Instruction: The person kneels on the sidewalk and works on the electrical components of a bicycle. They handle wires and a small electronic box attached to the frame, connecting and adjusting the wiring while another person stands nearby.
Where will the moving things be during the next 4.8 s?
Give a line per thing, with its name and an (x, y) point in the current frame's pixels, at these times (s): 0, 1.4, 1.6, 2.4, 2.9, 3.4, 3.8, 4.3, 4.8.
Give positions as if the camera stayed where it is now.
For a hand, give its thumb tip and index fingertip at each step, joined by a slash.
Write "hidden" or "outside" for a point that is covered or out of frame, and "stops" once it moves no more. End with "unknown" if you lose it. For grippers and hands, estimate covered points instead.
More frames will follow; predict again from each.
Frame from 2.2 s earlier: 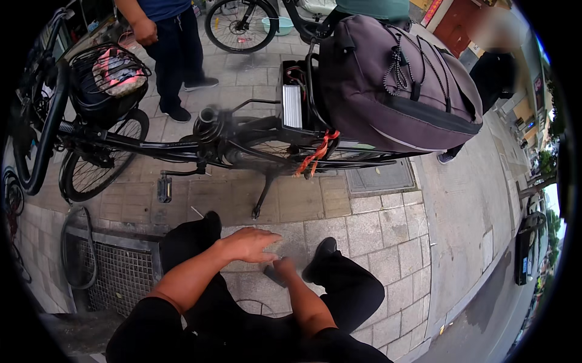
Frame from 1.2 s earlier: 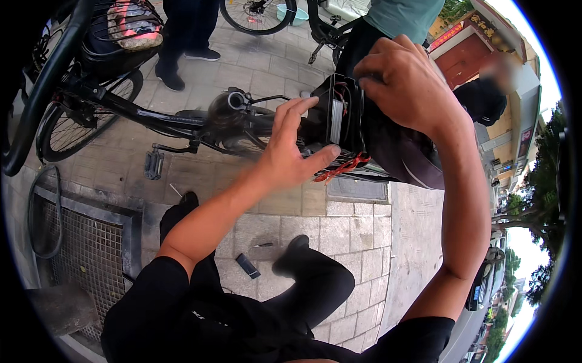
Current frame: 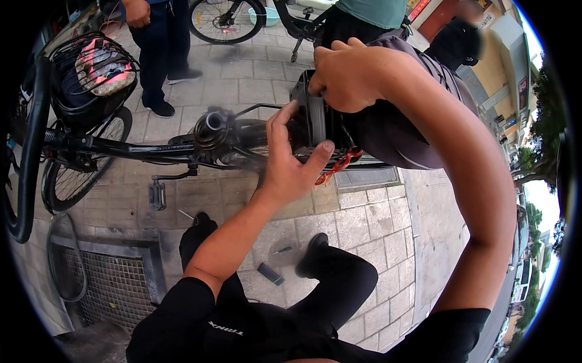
left hand: (329, 148)/(290, 101) (326, 148)/(294, 98) (325, 150)/(293, 98) (324, 149)/(294, 98) (324, 148)/(295, 98) (323, 148)/(295, 100) (324, 148)/(296, 100) (327, 149)/(298, 103) (327, 129)/(297, 80)
right hand: (339, 91)/(328, 95) (329, 84)/(334, 74) (330, 83)/(334, 74) (329, 80)/(327, 80) (327, 83)/(321, 80) (324, 86)/(330, 81) (324, 80)/(335, 74) (323, 77)/(335, 72) (315, 76)/(323, 74)

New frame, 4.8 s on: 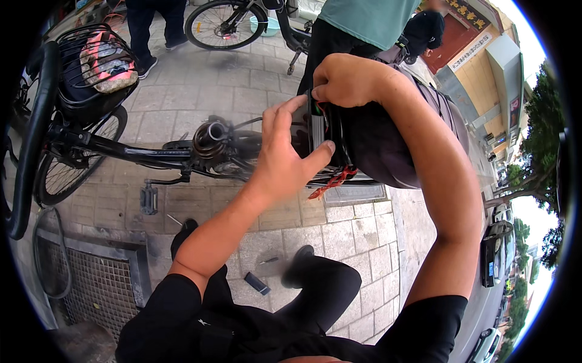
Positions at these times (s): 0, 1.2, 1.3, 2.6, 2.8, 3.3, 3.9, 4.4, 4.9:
silver ribbed controller box: (317, 131) (323, 140) (323, 140) (323, 140) (323, 140) (323, 140) (319, 139) (310, 143) hidden
bundle of colored wires: (319, 106) (317, 104) (317, 104) (318, 109) (319, 111) (317, 102) (322, 99) (317, 94) (307, 118)
left hand: (326, 148)/(302, 98) (307, 110)/(305, 111) (306, 110)/(305, 111) (307, 118)/(304, 116) (319, 132)/(314, 125) (303, 139)/(283, 116) (311, 165)/(280, 123) (308, 151)/(275, 142) (308, 151)/(283, 155)
right hand: (318, 95)/(325, 94) (325, 92)/(325, 86) (325, 92)/(327, 86) (327, 88)/(328, 84) (327, 92)/(328, 87) (332, 92)/(326, 85) (359, 90)/(352, 91) (334, 101)/(325, 106) (316, 123)/(322, 121)

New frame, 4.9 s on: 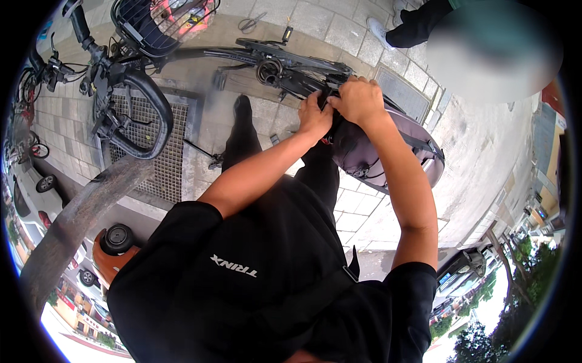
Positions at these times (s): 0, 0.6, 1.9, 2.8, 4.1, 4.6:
bundle of colored wires: (327, 98) (333, 97) (334, 96) (331, 98) (341, 95) hidden
left hand: (331, 104)/(318, 93) (332, 101)/(313, 91) (325, 98)/(310, 87) (318, 130)/(309, 98) (327, 102)/(336, 85) (316, 116)/(329, 96)
right hand: (336, 100)/(347, 95) (346, 93)/(352, 91) (342, 90)/(347, 89) (339, 94)/(344, 91) (300, 120)/(304, 114) (297, 122)/(313, 114)

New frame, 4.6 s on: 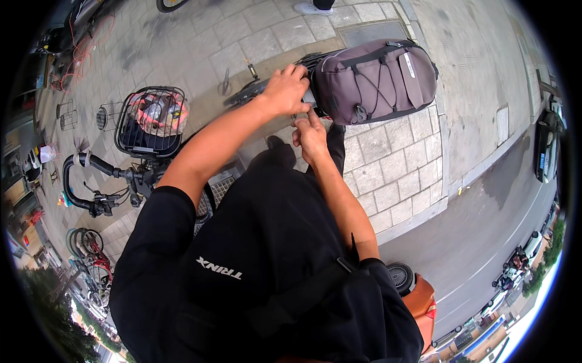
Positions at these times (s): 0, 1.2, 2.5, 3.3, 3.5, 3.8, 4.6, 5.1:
silver ribbed controller box: (309, 96) (312, 102) (318, 113) (317, 118) (317, 119) (317, 118) (316, 111) (315, 113)
left hand: (306, 107)/(302, 86) (300, 98)/(296, 93) (307, 110)/(308, 112) (287, 90)/(298, 90) (286, 93)/(297, 92) (297, 97)/(299, 99) (300, 98)/(303, 93) (298, 98)/(302, 93)
right hand: (297, 123)/(307, 107) (312, 106)/(309, 119) (321, 124)/(319, 134) (320, 130)/(325, 138) (320, 131)/(326, 140) (321, 129)/(325, 139) (321, 123)/(322, 131) (318, 124)/(319, 131)

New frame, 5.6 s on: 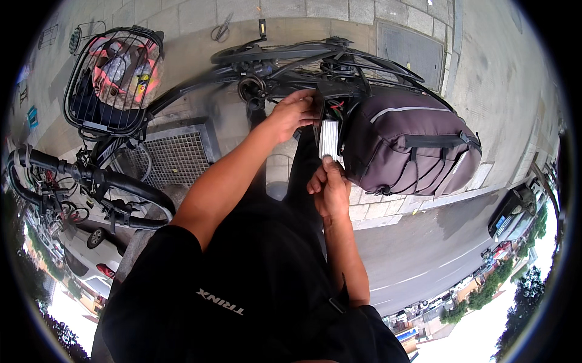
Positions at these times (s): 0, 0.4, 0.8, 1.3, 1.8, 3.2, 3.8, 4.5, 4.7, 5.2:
silver ribbed controller box: (328, 139) (331, 137) (331, 135) (333, 133) (337, 130) (336, 111) (335, 116) hidden hidden hidden
left hand: (311, 98)/(318, 94) (310, 93)/(309, 87) (337, 106)/(337, 98) (344, 101)/(344, 93) (318, 101)/(318, 93) (334, 118)/(317, 85) (333, 110)/(317, 86) (332, 114)/(331, 95) (334, 112)/(335, 93) (335, 115)/(340, 98)
right hand: (328, 157)/(324, 167) (330, 154)/(326, 162) (329, 151)/(324, 159) (333, 149)/(325, 153) (340, 143)/(327, 151) (332, 130)/(322, 139) (321, 136)/(316, 136) (326, 162)/(324, 155) (322, 169)/(320, 162) (338, 171)/(336, 165)

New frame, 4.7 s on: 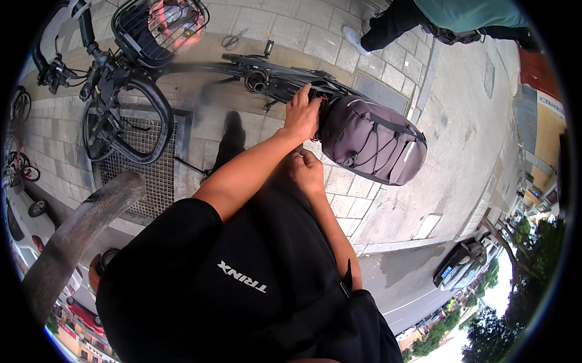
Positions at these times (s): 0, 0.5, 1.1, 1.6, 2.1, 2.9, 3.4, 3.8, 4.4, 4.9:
silver ribbed controller box: hidden hidden hidden hidden hidden (318, 109) (316, 110) (314, 108) (306, 117) (308, 119)
left hand: (314, 114)/(319, 99) (315, 115)/(322, 103) (314, 119)/(322, 108) (318, 119)/(321, 98) (321, 115)/(318, 92) (318, 124)/(310, 95) (313, 131)/(304, 115) (291, 109)/(293, 105) (296, 111)/(307, 98) (308, 110)/(303, 104)
right hand: (296, 154)/(294, 152) (307, 162)/(305, 160) (304, 156)/(302, 156) (308, 150)/(311, 141) (322, 132)/(326, 125) (329, 97)/(337, 96) (307, 138)/(313, 123) (294, 127)/(319, 107) (284, 123)/(300, 129) (291, 123)/(294, 125)

